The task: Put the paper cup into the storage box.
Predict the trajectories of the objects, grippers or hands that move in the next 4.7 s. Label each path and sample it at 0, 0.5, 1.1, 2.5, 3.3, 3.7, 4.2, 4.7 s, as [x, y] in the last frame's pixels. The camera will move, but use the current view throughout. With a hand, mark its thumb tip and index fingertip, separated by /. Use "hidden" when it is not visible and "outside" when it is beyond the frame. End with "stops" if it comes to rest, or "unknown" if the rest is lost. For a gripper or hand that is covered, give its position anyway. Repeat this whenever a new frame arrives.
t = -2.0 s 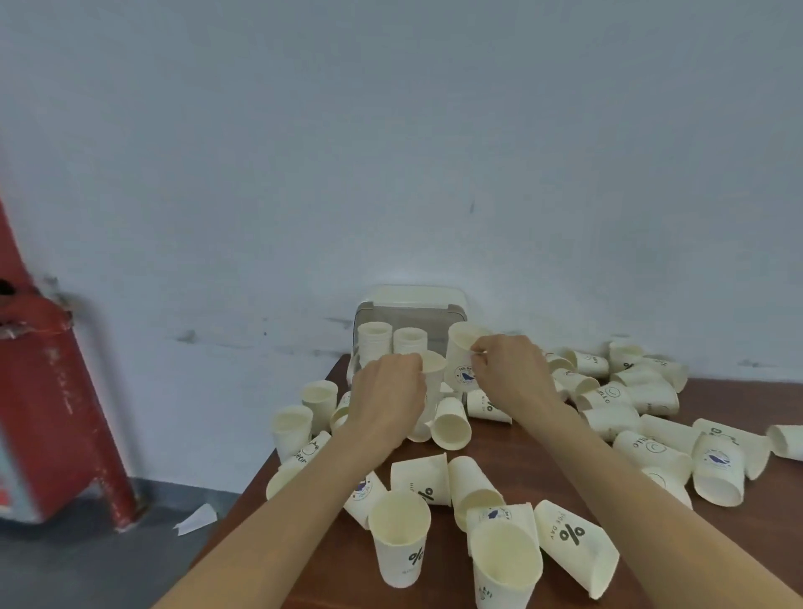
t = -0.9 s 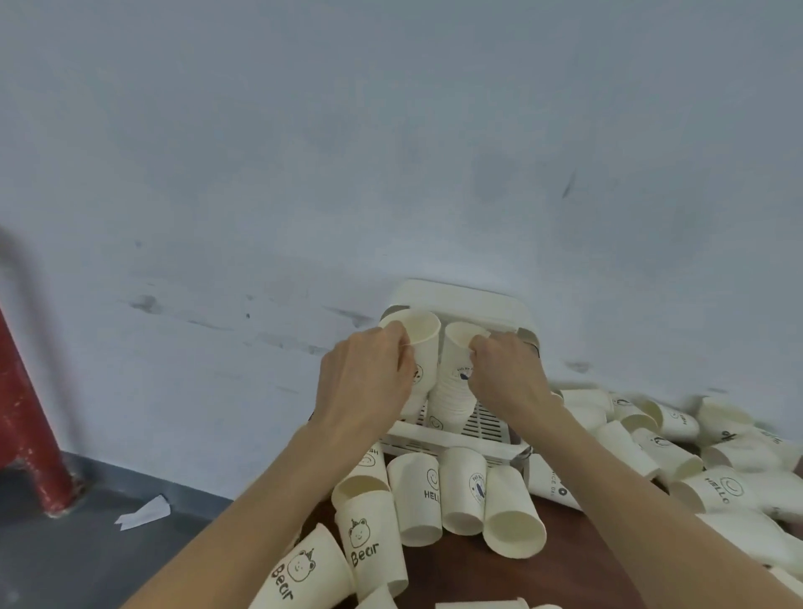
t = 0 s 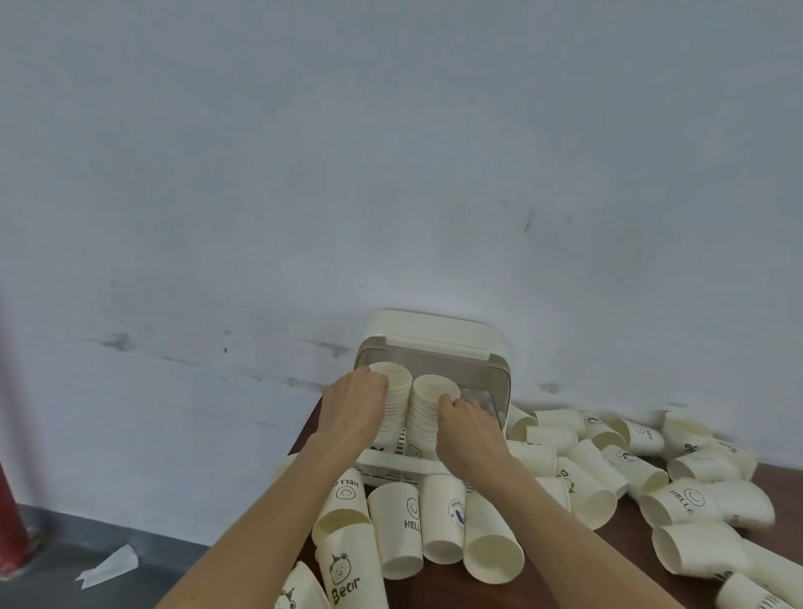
stack of paper cups with % print: [391, 409] [395, 404] [394, 409] [397, 385] [396, 386] [396, 385] [388, 382] [388, 382]
stack of paper cups: [428, 419] [433, 419] [435, 422] [422, 396] [423, 397] [422, 397] [428, 391] [428, 391]
left hand: [372, 385]/[376, 398] [390, 401]/[391, 382] [392, 423]/[393, 383] [381, 378]/[390, 344] [379, 383]/[390, 352] [378, 394]/[387, 346] [423, 435]/[421, 414] [503, 556]/[506, 514]
right hand: [455, 424]/[445, 412] [465, 432]/[455, 388] [477, 443]/[463, 402] [444, 385]/[442, 366] [452, 385]/[447, 367] [447, 398]/[440, 365] [496, 456]/[483, 418] [574, 552]/[554, 511]

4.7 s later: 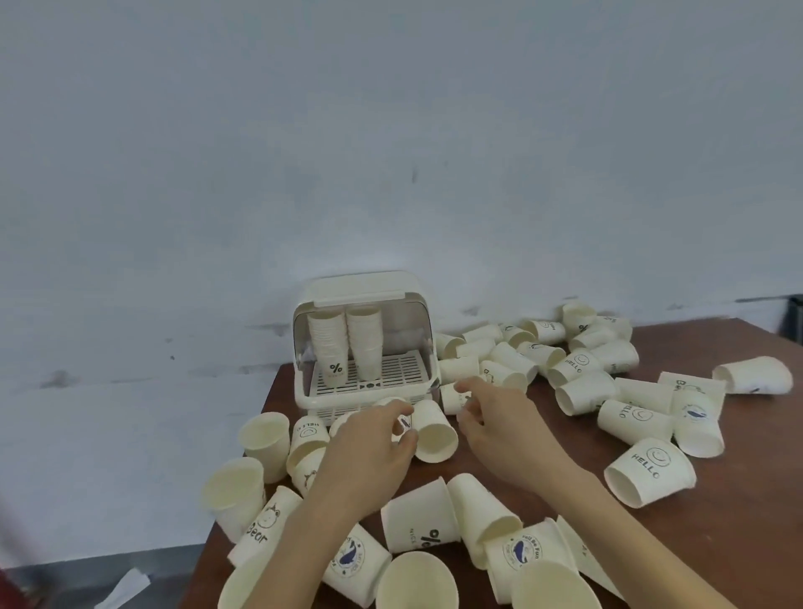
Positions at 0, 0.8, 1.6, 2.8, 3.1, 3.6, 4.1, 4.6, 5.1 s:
white paper cup: [433, 431] [433, 431] [450, 426] [334, 364] [329, 374] stops
paper cup with % print: [455, 398] [455, 398] [467, 395] [390, 344] [376, 361] [367, 370] [367, 372] stops
left hand: [415, 419]/[418, 395] [457, 436]/[465, 422] [423, 435]/[431, 419] [324, 369]/[326, 368] [316, 382]/[321, 379] [313, 381]/[323, 375] [316, 383]/[324, 375] [361, 378]/[366, 363] [460, 387]/[469, 371]
right hand: [464, 402]/[451, 382] [486, 429]/[476, 409] [493, 394]/[499, 394] [408, 340]/[407, 346] [390, 366]/[382, 362] [400, 419]/[385, 397] [397, 412]/[386, 390] [427, 387]/[413, 371] [495, 401]/[485, 374]

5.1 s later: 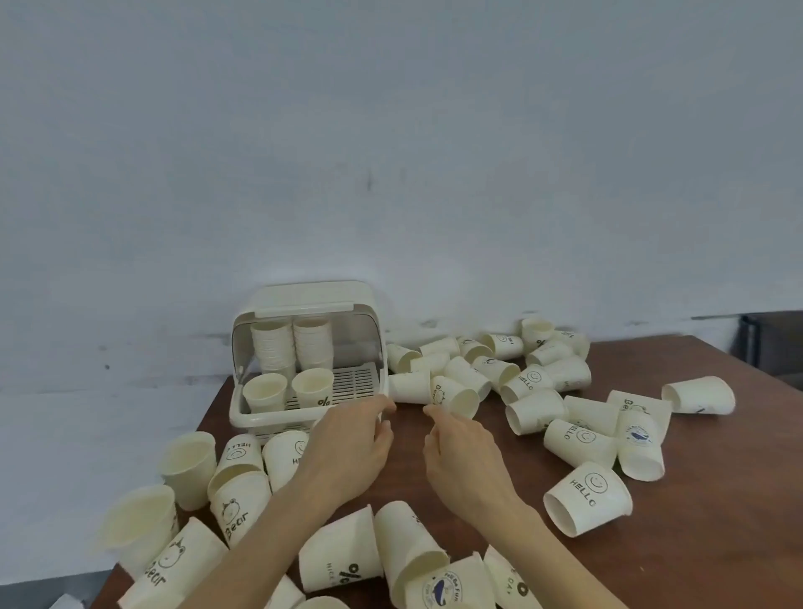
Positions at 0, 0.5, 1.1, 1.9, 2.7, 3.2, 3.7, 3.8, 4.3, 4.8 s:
paper cup with HELLO smiley: [588, 499] [588, 499] [592, 507] [570, 468] [466, 447] [327, 437] [285, 416] [283, 413] [268, 357] [274, 382]
paper cup with blue whale logo: [640, 445] [640, 445] [640, 445] [634, 451] [524, 424] [355, 385] [312, 358] [313, 365] [316, 384] [314, 387]
left hand: [389, 410]/[402, 391] [496, 421]/[503, 412] [616, 492]/[615, 468] [584, 445]/[578, 453] [463, 421]/[461, 434] [307, 418]/[310, 425] [259, 413]/[266, 432] [255, 409]/[262, 429] [244, 352]/[250, 362] [255, 380]/[261, 387]
right hand: [428, 425]/[421, 395] [530, 421]/[519, 398] [682, 462]/[659, 436] [636, 441]/[648, 426] [533, 405]/[526, 413] [360, 386]/[358, 386] [319, 359]/[320, 362] [317, 368]/[321, 373] [332, 393]/[326, 392] [334, 402]/[324, 396]

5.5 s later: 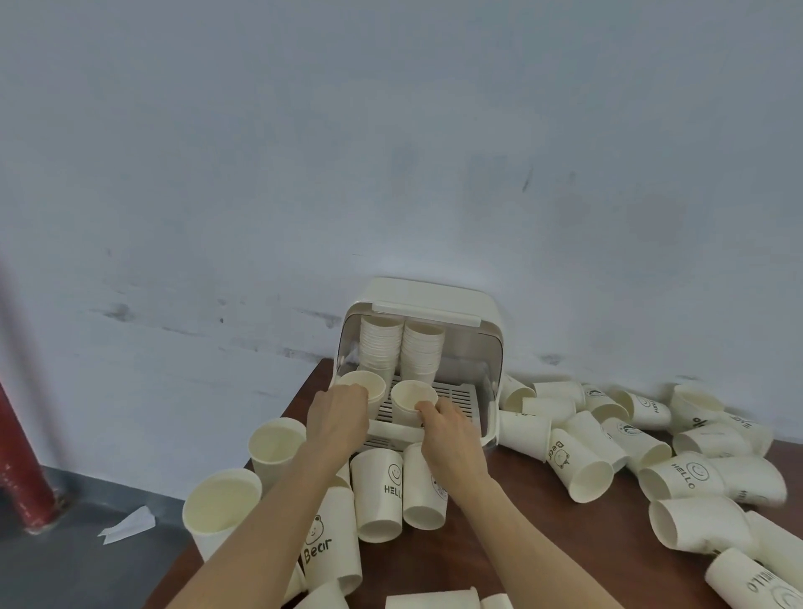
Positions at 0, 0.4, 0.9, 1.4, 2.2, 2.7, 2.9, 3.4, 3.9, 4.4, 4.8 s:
paper cup with Bear print: [580, 466] [580, 466] [580, 466] [580, 466] [580, 466] [587, 471] [590, 467] [615, 474] [556, 483] [495, 453] [434, 414]
paper cup with black lettering: [698, 525] [698, 525] [698, 525] [698, 525] [698, 525] [698, 525] [698, 525] [686, 523] [634, 492] [563, 461] [502, 436]
left hand: [357, 399]/[360, 395] [373, 403]/[371, 409] [456, 525]/[466, 506] [546, 597]/[570, 575] [642, 475]/[642, 462] [576, 472]/[582, 458] [575, 470]/[579, 454] [602, 478]/[596, 473] [557, 468]/[545, 472] [490, 432]/[480, 451] [422, 392]/[413, 411]
right hand: [436, 428]/[423, 412] [444, 431]/[426, 391] [508, 520]/[486, 476] [584, 589]/[549, 537] [690, 446]/[667, 425] [679, 458]/[671, 451] [716, 475]/[716, 478] [712, 504]/[730, 516] [652, 471]/[643, 473] [583, 446]/[570, 443] [524, 424]/[512, 425]

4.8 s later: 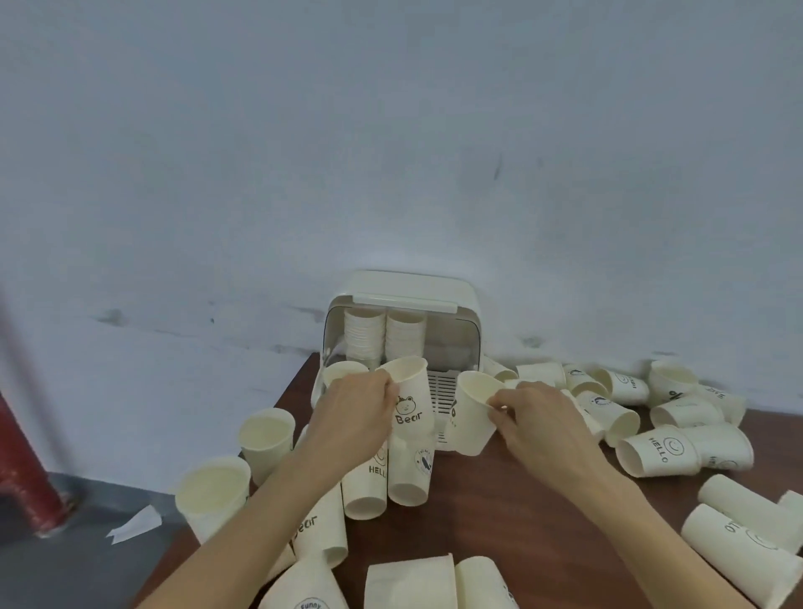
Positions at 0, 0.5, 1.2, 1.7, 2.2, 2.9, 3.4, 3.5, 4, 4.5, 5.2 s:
paper cup with Bear print: [409, 396] [347, 343] [348, 376] stops
paper cup with black lettering: [473, 413] [420, 352] [398, 361] [393, 382] stops
paper cup with % print: outside outside outside outside outside outside outside outside outside outside [415, 599]
left hand: [395, 375]/[388, 394] [333, 340]/[332, 356] [332, 392]/[340, 386] [335, 398]/[336, 383] [345, 424]/[358, 419] [340, 548]/[373, 536] outside outside outside outside outside
right hand: [492, 400]/[482, 402] [435, 352]/[434, 354] [413, 369]/[410, 368] [419, 402]/[412, 399] [424, 437]/[406, 395] [480, 573]/[455, 513] outside outside outside outside outside/[552, 588]

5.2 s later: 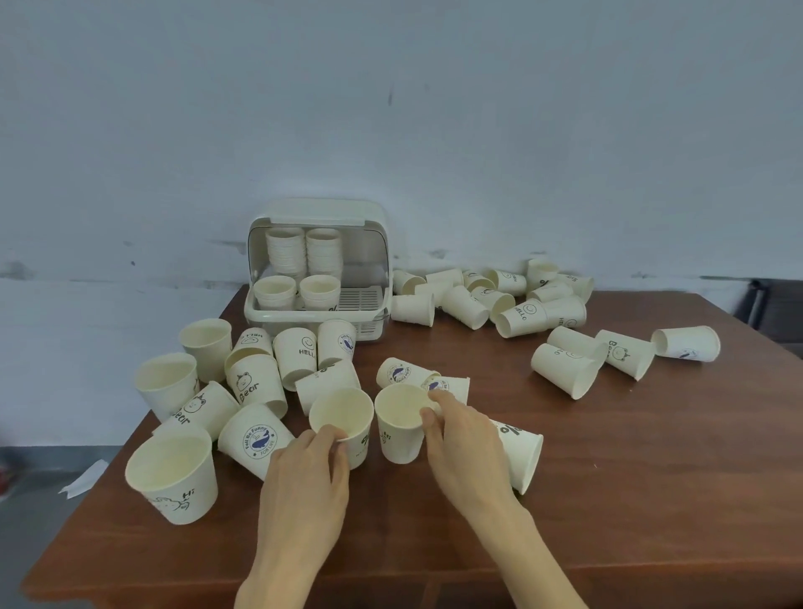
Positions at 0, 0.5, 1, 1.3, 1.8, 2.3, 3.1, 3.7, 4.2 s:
paper cup with % print: [344, 426] [344, 424] [344, 411] [340, 387] [316, 340] [277, 311] [270, 253] [272, 283] [255, 274]
paper cup with blue whale logo: [447, 389] [446, 394] [449, 352] [435, 322] [348, 269] [309, 259] [309, 286] [307, 284] [314, 279]
left hand: [343, 439]/[348, 435] [344, 437]/[349, 433] [341, 423]/[347, 420] [334, 398]/[338, 397] [308, 357]/[312, 360] [272, 328]/[274, 336] [256, 256]/[262, 258] [257, 295]/[263, 288] [302, 280]/[307, 278]
right hand: [428, 403]/[428, 384] [468, 380]/[474, 391] [473, 341]/[472, 348] [461, 311]/[460, 314] [369, 261]/[372, 275] [333, 267]/[330, 276] [329, 297]/[323, 296] [330, 296]/[326, 290] [365, 288]/[355, 281]

